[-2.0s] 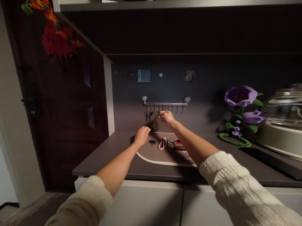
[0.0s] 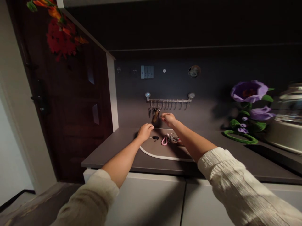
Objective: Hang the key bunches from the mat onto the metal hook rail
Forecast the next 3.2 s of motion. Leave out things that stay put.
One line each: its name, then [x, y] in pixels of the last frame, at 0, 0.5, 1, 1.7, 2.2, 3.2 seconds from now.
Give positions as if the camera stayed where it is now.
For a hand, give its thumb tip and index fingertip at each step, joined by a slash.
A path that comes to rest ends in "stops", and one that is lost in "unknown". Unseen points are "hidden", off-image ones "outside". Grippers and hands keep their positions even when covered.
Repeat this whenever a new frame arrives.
small black key bunch: [155, 138] [155, 138] [156, 138] [155, 137] [157, 133] [160, 131]
left hand: [153, 127]/[154, 129] [153, 132]/[155, 133] [157, 135]/[156, 136] [155, 131]/[156, 133] [156, 128]/[156, 129] [158, 128]/[157, 129]
right hand: [162, 116]/[162, 114] [162, 129]/[161, 129] [162, 135]/[159, 134] [160, 135]/[158, 133] [159, 132]/[158, 132] [160, 127]/[161, 128]

